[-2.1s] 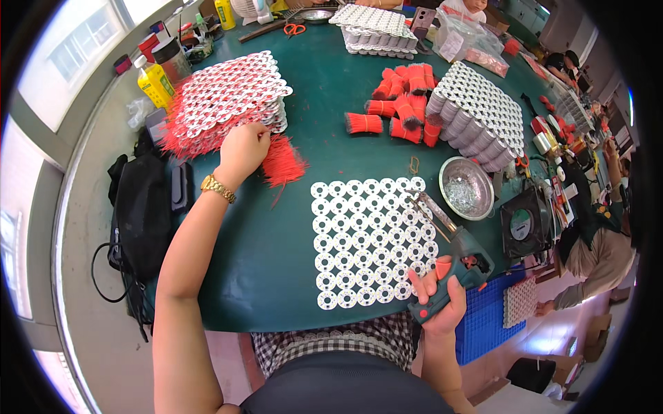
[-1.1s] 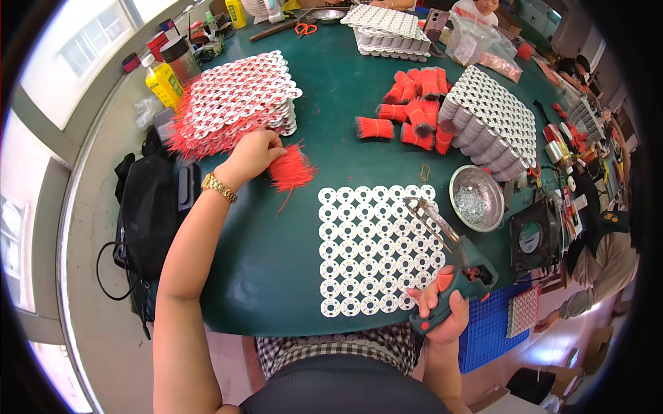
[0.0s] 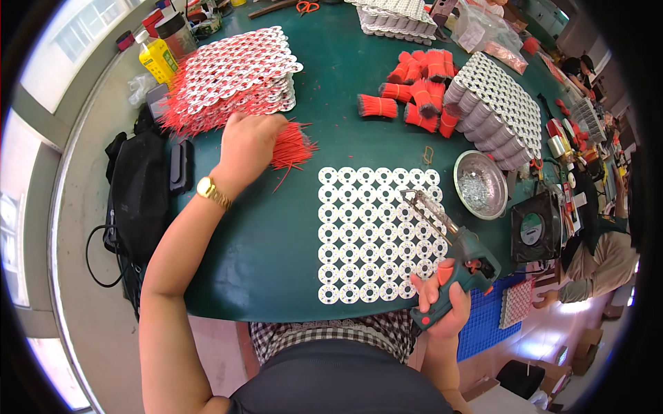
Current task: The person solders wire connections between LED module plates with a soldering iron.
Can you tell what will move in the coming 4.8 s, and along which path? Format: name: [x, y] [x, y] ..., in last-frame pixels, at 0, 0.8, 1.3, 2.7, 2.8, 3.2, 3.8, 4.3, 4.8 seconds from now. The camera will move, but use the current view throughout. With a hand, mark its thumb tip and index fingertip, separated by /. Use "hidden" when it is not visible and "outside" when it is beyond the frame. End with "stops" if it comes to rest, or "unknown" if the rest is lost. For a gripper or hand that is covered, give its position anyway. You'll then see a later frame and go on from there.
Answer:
green soldering gun: [464, 248] [405, 223] [391, 223] [408, 228] [404, 228] [398, 227] [405, 227] [426, 237] [404, 233]
short red wire: hidden [321, 173] [321, 173] [327, 174] [328, 177] [331, 180] [334, 179] [324, 183] [321, 186]
left hand: [279, 128]/[283, 126] [315, 177]/[307, 179] [313, 178]/[305, 182] [321, 181]/[316, 180] [322, 183]/[316, 183] [323, 182]/[316, 184] [327, 182]/[319, 183] [314, 187]/[313, 181] [313, 197]/[304, 197]
right hand: [457, 284]/[443, 262] [389, 278]/[386, 243] [382, 274]/[383, 250] [408, 279]/[393, 250] [406, 279]/[391, 253] [397, 275]/[390, 258] [400, 275]/[391, 261] [433, 291]/[410, 256] [410, 283]/[391, 260]

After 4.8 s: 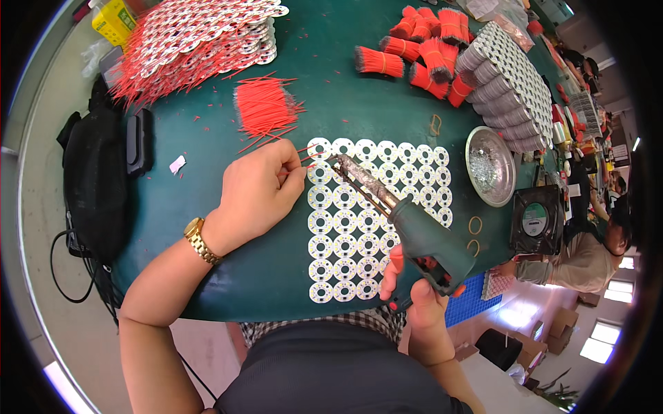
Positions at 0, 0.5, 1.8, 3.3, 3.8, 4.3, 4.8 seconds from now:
green soldering gun: [412, 223] [403, 223] [425, 245] [396, 244] [393, 241] [402, 246] [396, 240]
left hand: [298, 170]/[287, 171] [297, 173]/[289, 174] [303, 172]/[296, 172] [307, 177]/[301, 178] stops
right hand: [422, 289]/[393, 250] [411, 286]/[387, 259] [428, 310]/[399, 259] [381, 311]/[385, 267] [385, 308]/[383, 277] [396, 314]/[388, 265] [390, 310]/[385, 261]

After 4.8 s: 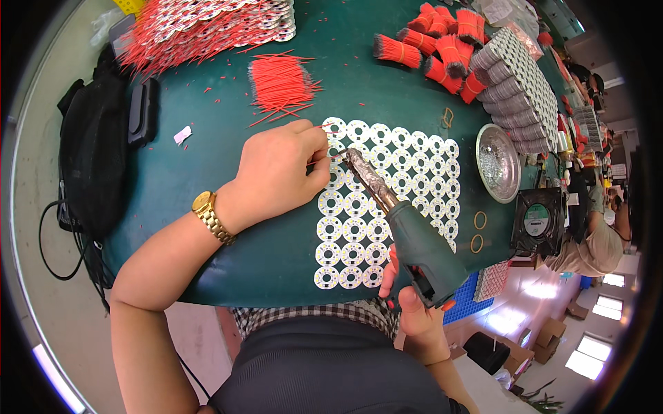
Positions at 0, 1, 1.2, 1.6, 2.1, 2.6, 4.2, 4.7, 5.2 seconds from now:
green soldering gun: [407, 228] [460, 211] [462, 206] [443, 223] [448, 222] [443, 252] [398, 254] [409, 256] [415, 275]
short red wire: hidden hidden hidden hidden hidden [342, 172] [325, 183] [323, 184] [321, 197]
left hand: [319, 159]/[312, 157] [318, 157]/[314, 156] [313, 148]/[305, 146] [282, 114]/[276, 102] [277, 103]/[275, 100] [308, 158]/[299, 161] [305, 175]/[297, 179] [306, 177]/[298, 178] [283, 156]/[271, 158]
right hand: [400, 298]/[392, 250] [465, 266]/[429, 224] [475, 256]/[431, 223] [458, 274]/[412, 239] [471, 271]/[418, 238] [449, 311]/[410, 269] [395, 321]/[376, 291] [401, 320]/[373, 291] [392, 338]/[382, 277]

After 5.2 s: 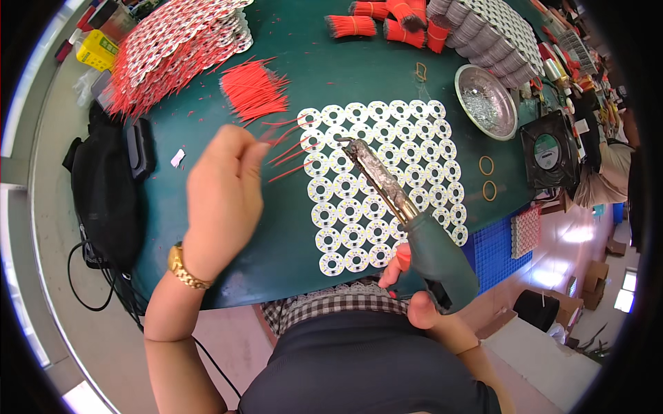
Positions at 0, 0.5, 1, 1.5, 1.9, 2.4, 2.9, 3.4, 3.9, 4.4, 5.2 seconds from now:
green soldering gun: [425, 236] [410, 233] [405, 236] [433, 243] [419, 258] [404, 254] [399, 254] [423, 255] [413, 264] [415, 263] [422, 259]
short red wire: hidden hidden hidden hidden [313, 186] [313, 188] [313, 187] [294, 196] [319, 196] [319, 195] hidden
left hand: [263, 149]/[252, 154] [302, 170]/[292, 174] [301, 171]/[292, 174] [289, 161]/[281, 167] [302, 187]/[291, 190] [301, 188]/[291, 193] [301, 186]/[290, 192] [268, 172]/[252, 181] [302, 204]/[290, 209] [307, 203]/[293, 208] [318, 212]/[305, 202]
right hand: [413, 308]/[394, 246] [415, 303]/[390, 256] [403, 303]/[390, 287] [429, 313]/[400, 256] [422, 319]/[395, 268] [405, 316]/[387, 272] [404, 307]/[389, 277] [419, 316]/[398, 266] [424, 315]/[399, 275] [404, 321]/[395, 297] [423, 318]/[400, 266]

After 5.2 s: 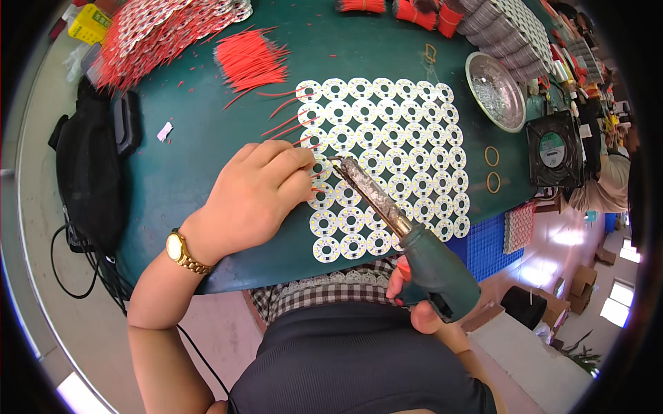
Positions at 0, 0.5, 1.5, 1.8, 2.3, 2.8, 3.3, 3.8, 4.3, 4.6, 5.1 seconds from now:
green soldering gun: [422, 247] [414, 248] [395, 249] [417, 244] [403, 227] [396, 223] [423, 222] [423, 182] [431, 181] [426, 223] [422, 244]
left hand: [312, 193]/[298, 182] [309, 202]/[301, 193] [304, 198]/[302, 193] [303, 196]/[301, 192] [305, 191]/[296, 186] [303, 193]/[293, 190] [305, 188]/[299, 181] [293, 193]/[286, 185] [286, 181]/[284, 173] [275, 185]/[272, 185] [286, 171]/[277, 172]
right hand: [421, 312]/[397, 254] [412, 315]/[390, 261] [385, 305]/[378, 280] [402, 296]/[390, 246] [407, 294]/[386, 250] [408, 286]/[383, 268] [426, 291]/[395, 240] [437, 242]/[394, 206] [426, 238]/[408, 213] [410, 279]/[400, 245] [396, 290]/[394, 261]

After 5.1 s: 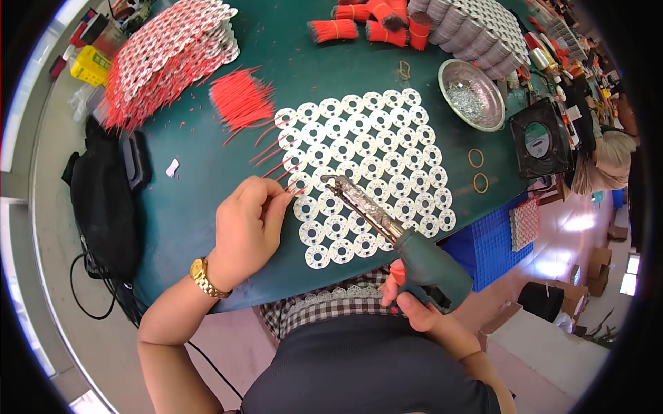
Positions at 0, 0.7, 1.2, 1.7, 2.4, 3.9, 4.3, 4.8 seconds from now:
green soldering gun: [414, 252] [405, 270] [400, 269] [404, 277] [406, 278] [408, 280] [409, 281] [417, 280]
short red wire: [296, 193] [297, 208] [299, 206] [298, 207] hidden [309, 214] stops
left hand: [284, 195]/[276, 197] [282, 211]/[273, 214] stops
right hand: [393, 297]/[389, 269] [406, 318]/[389, 279] [394, 322]/[384, 289] [387, 327]/[386, 297] [389, 323]/[386, 290] [395, 314]/[393, 294] [395, 324]/[400, 311] [399, 316]/[402, 303]

